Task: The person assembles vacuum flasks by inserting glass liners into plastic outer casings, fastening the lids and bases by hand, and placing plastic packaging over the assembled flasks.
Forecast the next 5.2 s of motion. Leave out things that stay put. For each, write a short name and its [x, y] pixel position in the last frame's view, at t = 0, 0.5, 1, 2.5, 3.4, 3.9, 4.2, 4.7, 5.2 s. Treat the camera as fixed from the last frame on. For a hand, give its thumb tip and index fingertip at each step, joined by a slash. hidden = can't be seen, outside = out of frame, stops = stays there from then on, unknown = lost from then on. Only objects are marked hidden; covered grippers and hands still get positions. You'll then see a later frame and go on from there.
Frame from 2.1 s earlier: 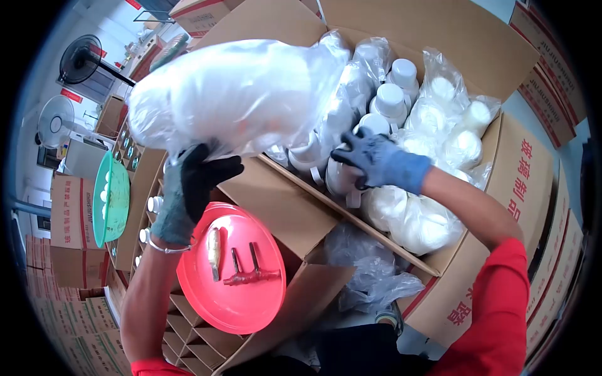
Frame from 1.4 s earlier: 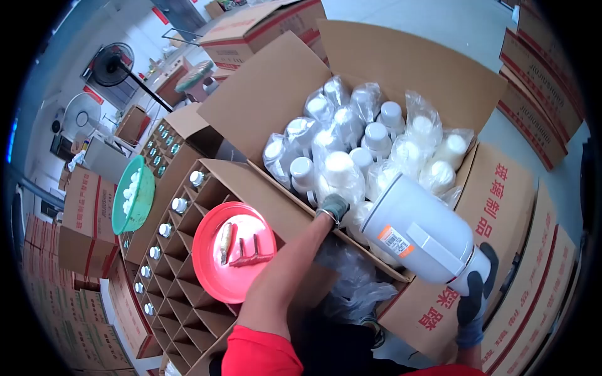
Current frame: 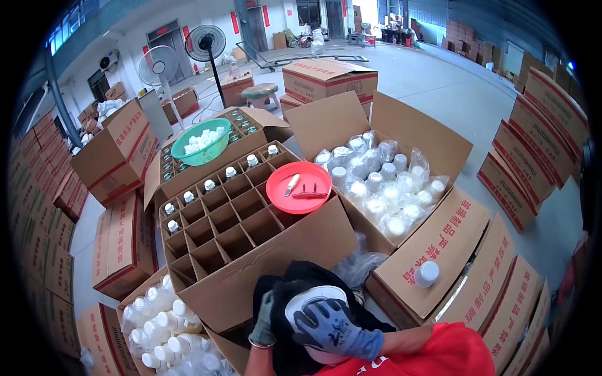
lavender-white flask casing: [318, 324] [307, 329] [309, 333] [300, 326] [300, 326] [300, 326] [300, 326] [278, 359] [265, 332]
white flask base with black center: [315, 303] [296, 305] [293, 308] [250, 220] stops
silver glass liner: [173, 227] [173, 227] [173, 227] [173, 227] [155, 217] [230, 260] [246, 299] [303, 355] [279, 314]
left hand: [292, 289]/[303, 287] [268, 309]/[274, 301] [249, 325]/[255, 311] [241, 281]/[235, 265] [263, 277]/[265, 260] [235, 282]/[200, 252] [241, 305]/[225, 277] [254, 365]/[251, 356] [264, 353]/[264, 346]
right hand: [298, 335]/[294, 316] [313, 316]/[304, 309] [319, 291]/[313, 277] [240, 221]/[244, 211] [164, 216]/[157, 203] [273, 255]/[264, 255] [302, 300]/[291, 282] [311, 366]/[275, 329] [269, 330]/[254, 282]

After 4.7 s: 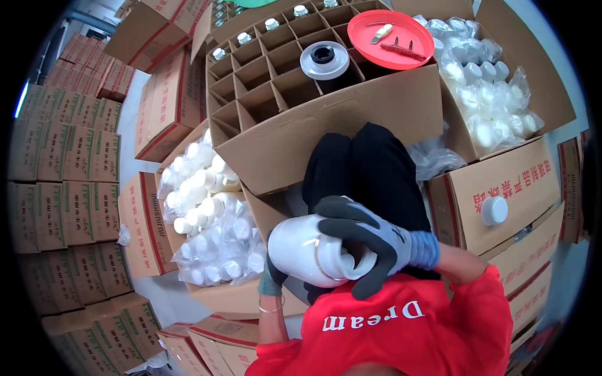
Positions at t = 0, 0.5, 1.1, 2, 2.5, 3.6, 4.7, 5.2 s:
lavender-white flask casing: [315, 250] [310, 213] [310, 190] [305, 179] [360, 231] [360, 239] [360, 241] [371, 246]
white flask base with black center: [325, 60] [325, 60] [325, 60] [325, 60] [321, 60] [345, 144] [359, 212] [378, 218]
silver glass liner: [346, 260] [337, 196] [350, 162] [355, 196] [357, 211] stops
left hand: [285, 248]/[285, 234] [301, 234]/[303, 223] [304, 225]/[306, 216] [259, 177]/[256, 164] [370, 210]/[358, 206] [342, 146]/[354, 115] [352, 237]/[365, 203] [345, 211]/[339, 175]
right hand: [354, 292]/[328, 225] [320, 233]/[316, 144] [337, 195]/[358, 104] [368, 230]/[378, 175] [333, 68]/[314, 54] [364, 153]/[330, 145] [348, 190]/[341, 183] [378, 219]/[365, 181]

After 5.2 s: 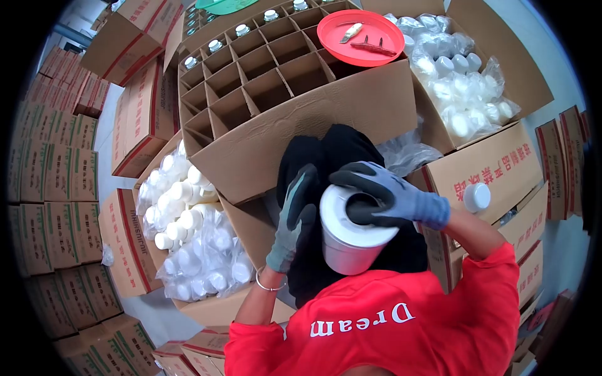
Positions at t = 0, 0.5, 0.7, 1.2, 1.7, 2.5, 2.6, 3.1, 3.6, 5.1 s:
lavender-white flask casing: [354, 243] [378, 242] [382, 242] [366, 235] [368, 228] [345, 228] [340, 227] [344, 217] [349, 232] [390, 217]
white flask base with black center: [358, 214] [406, 238] [378, 222] [265, 100] [264, 97] [264, 97] [264, 97] [312, 129] [351, 200] [432, 211]
silver glass liner: [338, 211] [338, 211] [338, 211] [338, 211] [367, 229] [343, 210] [339, 197] [344, 199] hidden hidden
left hand: [324, 210]/[314, 174] [353, 220]/[348, 195] [374, 262]/[376, 198] [277, 118]/[262, 101] [356, 272]/[349, 195] [329, 222]/[326, 151] [320, 194]/[310, 124] [293, 146]/[297, 119] [338, 210]/[348, 184] [365, 222]/[372, 207]
right hand: [358, 215]/[341, 178] [390, 234]/[393, 192] [364, 212]/[367, 172] [363, 214]/[349, 190] [385, 231]/[351, 221] [354, 222]/[332, 199] [351, 209]/[326, 184] [366, 142]/[359, 123] [350, 198]/[338, 165] [418, 201]/[405, 179]

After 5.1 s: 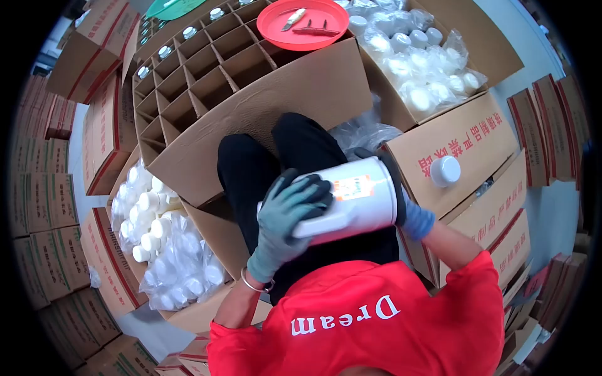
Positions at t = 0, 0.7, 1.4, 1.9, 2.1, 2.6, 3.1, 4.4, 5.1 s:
lavender-white flask casing: [339, 202] [346, 196] [322, 173] [240, 181] [243, 179] [247, 174] [241, 173] [256, 240] [304, 231]
lavender-white cup lid: [445, 171] [445, 171] [445, 171] hidden hidden hidden hidden [329, 198] [278, 181]
white flask base with black center: [388, 191] [391, 179] [371, 154] [242, 145] [247, 146] [267, 145] [247, 124] [194, 265] hidden
red two-pronged wrench: [316, 31] [316, 31] [316, 31] [310, 30] [289, 12] [270, 125] [298, 17] [315, 32] [315, 32]
left hand: [308, 211]/[314, 194] [309, 195]/[314, 180] [273, 168]/[284, 147] [203, 181]/[208, 174] [208, 176]/[210, 169] [199, 173]/[201, 165] [200, 179]/[181, 149] [242, 215]/[240, 195] [212, 210]/[214, 180]
right hand: [369, 182]/[354, 160] [390, 179]/[356, 150] [364, 152]/[345, 112] [310, 36]/[312, 27] [287, 27]/[289, 22] [268, 133]/[261, 123] [291, 29]/[295, 32] [336, 170]/[309, 199] [375, 129]/[381, 119]

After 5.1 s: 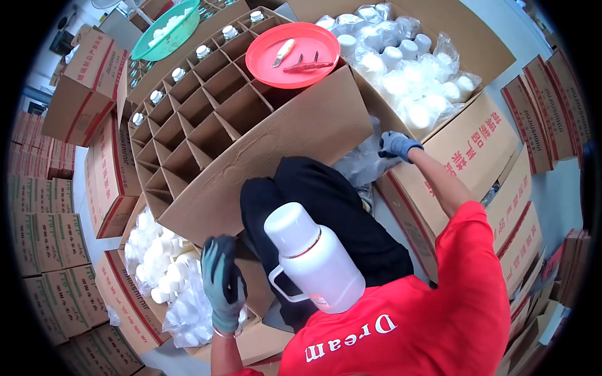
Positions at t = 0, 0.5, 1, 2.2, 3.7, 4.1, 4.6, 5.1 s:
lavender-white flask casing: [323, 273] [323, 273] [323, 273] [325, 276] [191, 259] stops
clear plastic bag: [369, 158] [311, 112] [252, 143] [310, 243] [191, 259] stops
cream flask casing: [184, 268] [184, 268] [184, 268] [184, 268] [174, 273] [196, 265] [153, 252] [278, 192]
cream cup lid: [175, 273] [175, 273] [175, 273] [175, 273] hidden [189, 268] [183, 248] [416, 175]
left hand: [233, 271]/[231, 244] [312, 194]/[271, 129] [230, 157]/[231, 151] [279, 314]/[284, 300] [174, 279]/[179, 282] [196, 277]/[194, 278] [179, 288]/[167, 291] [290, 263]/[274, 257]
right hand: [378, 155]/[383, 143] [296, 46]/[284, 41] [224, 132]/[212, 93] [348, 260]/[341, 241] [234, 259]/[220, 250] [232, 255]/[222, 246] [193, 288]/[176, 226] [408, 208]/[415, 173]

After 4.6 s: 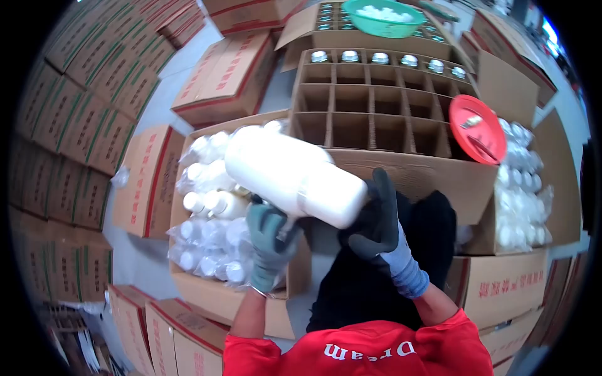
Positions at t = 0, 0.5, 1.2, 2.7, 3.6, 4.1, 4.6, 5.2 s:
cream flask casing: [275, 171] [415, 215] [408, 288] [407, 281] [407, 281] [407, 281] [407, 281] [374, 294]
cream cup lid: [334, 196] [504, 269] [489, 298] stops
cream flask base with black center: hidden hidden [431, 265] [425, 193] [422, 113] stops
silver glass liner: [458, 73] [458, 73] [458, 73] [458, 73] [457, 74] [461, 69] [453, 147] [349, 256]
left hand: [294, 225]/[285, 220] [406, 274]/[405, 261] [431, 224]/[452, 241] [402, 186]/[423, 188] [442, 168]/[443, 152] [446, 170]/[448, 152] [451, 173]/[426, 116] [361, 268]/[353, 239]
right hand: [349, 241]/[377, 180] [492, 284]/[518, 263] [418, 295]/[432, 269] [435, 230]/[427, 205] [450, 65]/[456, 59] [463, 63]/[466, 52] [495, 151]/[490, 162] [430, 328]/[446, 292]

